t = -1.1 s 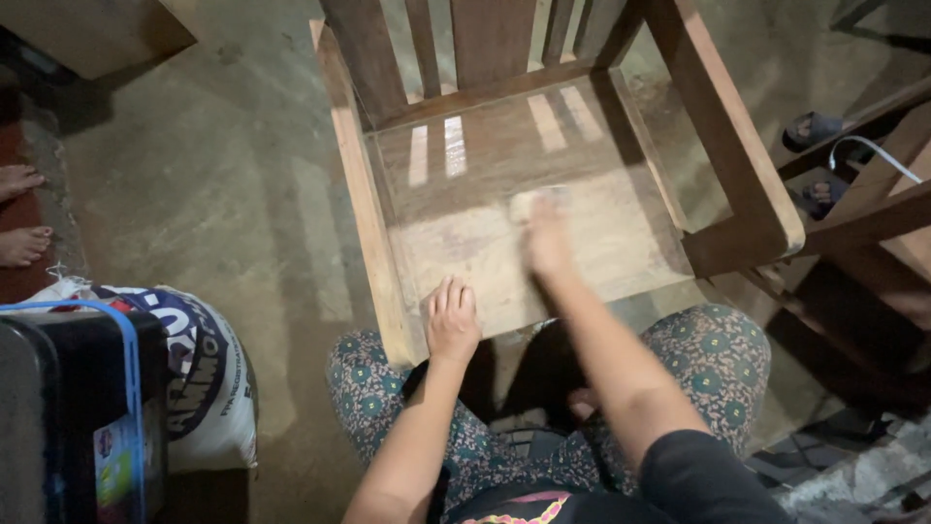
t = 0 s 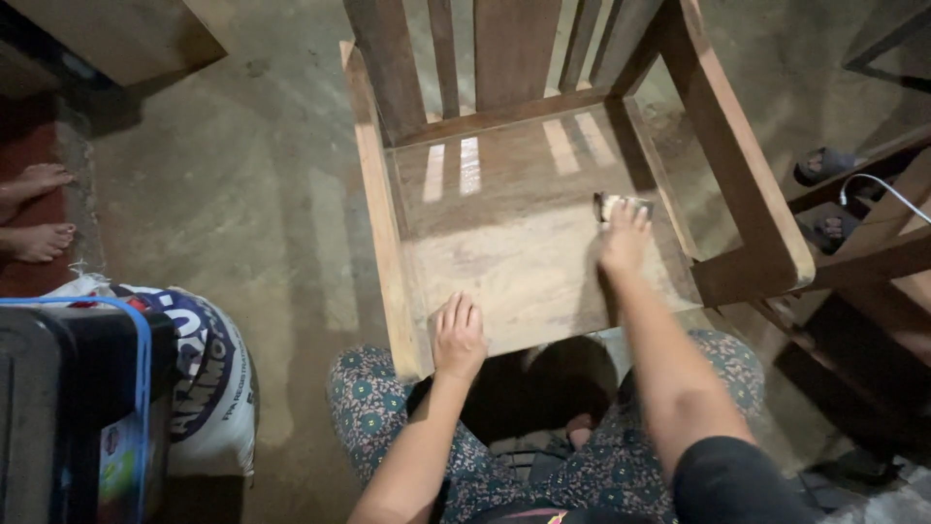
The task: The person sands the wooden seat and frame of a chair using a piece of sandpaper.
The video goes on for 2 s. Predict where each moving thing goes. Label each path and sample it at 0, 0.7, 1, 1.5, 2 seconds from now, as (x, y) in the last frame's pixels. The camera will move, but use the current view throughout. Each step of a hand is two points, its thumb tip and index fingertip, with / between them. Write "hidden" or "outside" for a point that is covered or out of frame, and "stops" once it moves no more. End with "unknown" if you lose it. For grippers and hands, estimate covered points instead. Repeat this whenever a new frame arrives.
piece of sandpaper: (623, 210) (520, 256) (540, 258) (543, 270) (546, 257)
wooden armchair with slatted back: (527, 189) (513, 167) stops
left hand: (478, 319)/(476, 310) (441, 284)/(441, 280) (430, 292)/(434, 261) (538, 305)/(546, 266) (537, 278)/(553, 251)
right hand: (602, 225)/(614, 201) (516, 277)/(519, 254) (520, 284)/(525, 253) (583, 266)/(606, 229) (589, 264)/(608, 236)

